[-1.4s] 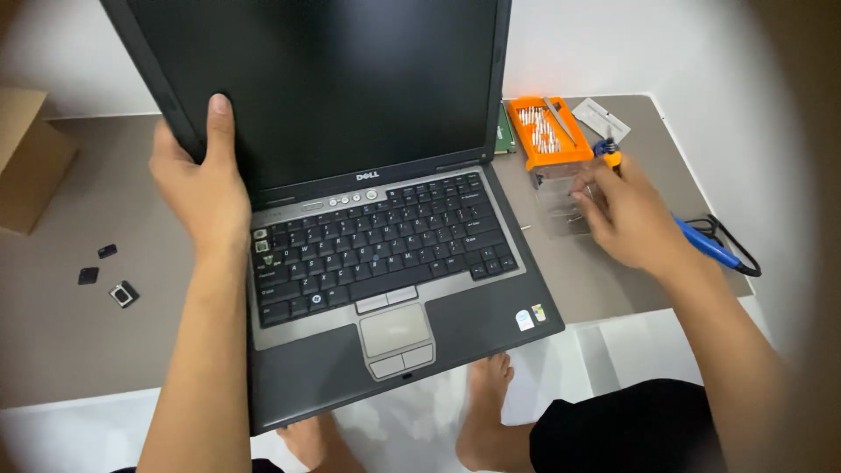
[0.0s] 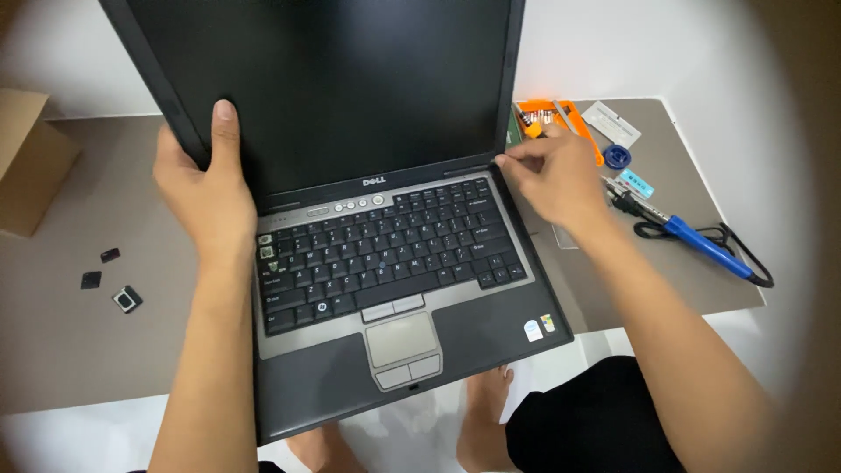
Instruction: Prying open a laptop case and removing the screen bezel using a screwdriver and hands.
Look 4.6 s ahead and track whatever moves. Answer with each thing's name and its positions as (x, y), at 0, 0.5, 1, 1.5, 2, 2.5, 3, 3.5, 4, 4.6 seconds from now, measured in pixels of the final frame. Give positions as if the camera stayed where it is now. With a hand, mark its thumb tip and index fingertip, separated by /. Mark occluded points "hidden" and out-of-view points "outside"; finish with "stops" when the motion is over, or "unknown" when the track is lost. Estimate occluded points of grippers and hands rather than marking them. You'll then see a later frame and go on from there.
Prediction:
orange-handled screwdriver: (534, 130) (535, 129) (538, 130) (548, 131) (530, 155) (528, 151) (523, 160) (592, 64) outside outside
left hand: (223, 103)/(215, 102) (218, 95)/(217, 117) (222, 106)/(218, 107) (221, 107)/(215, 106) (222, 103)/(217, 101) (222, 106)/(213, 98) (221, 107)/(216, 105) (182, 104)/(211, 117) (145, 120)/(170, 179) (135, 129)/(166, 187)
right hand: (500, 158)/(501, 157) (498, 165)/(503, 157) (494, 163)/(500, 162) (506, 165)/(508, 159) (509, 175)/(498, 163) (505, 175)/(495, 162) (512, 174)/(493, 166) (533, 82)/(531, 60) outside outside

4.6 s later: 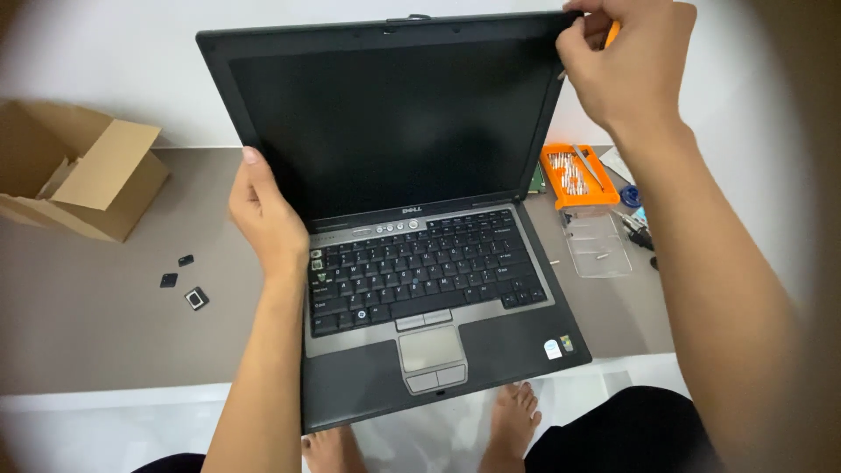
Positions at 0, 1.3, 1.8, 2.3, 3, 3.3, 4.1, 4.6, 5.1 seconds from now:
orange-handled screwdriver: (614, 30) (617, 194) (624, 171) (501, 12) outside outside (503, 32) (568, 176) (561, 170)
left hand: (247, 156)/(259, 202) (253, 162)/(280, 164) (227, 68)/(178, 22) (341, 28)/(340, 22) (320, 18)/(325, 45) (303, 52)/(323, 58) (367, 174)/(364, 173) (453, 199)/(462, 189) (462, 211)/(465, 208)
right hand: (576, 27)/(562, 18) (591, 231)/(588, 221) (582, 202)/(583, 200) (451, 27)/outside (450, 24)/(461, 33) (456, 20)/(448, 9) (456, 26)/(451, 4) (537, 210)/(531, 201) (529, 199)/(525, 190)

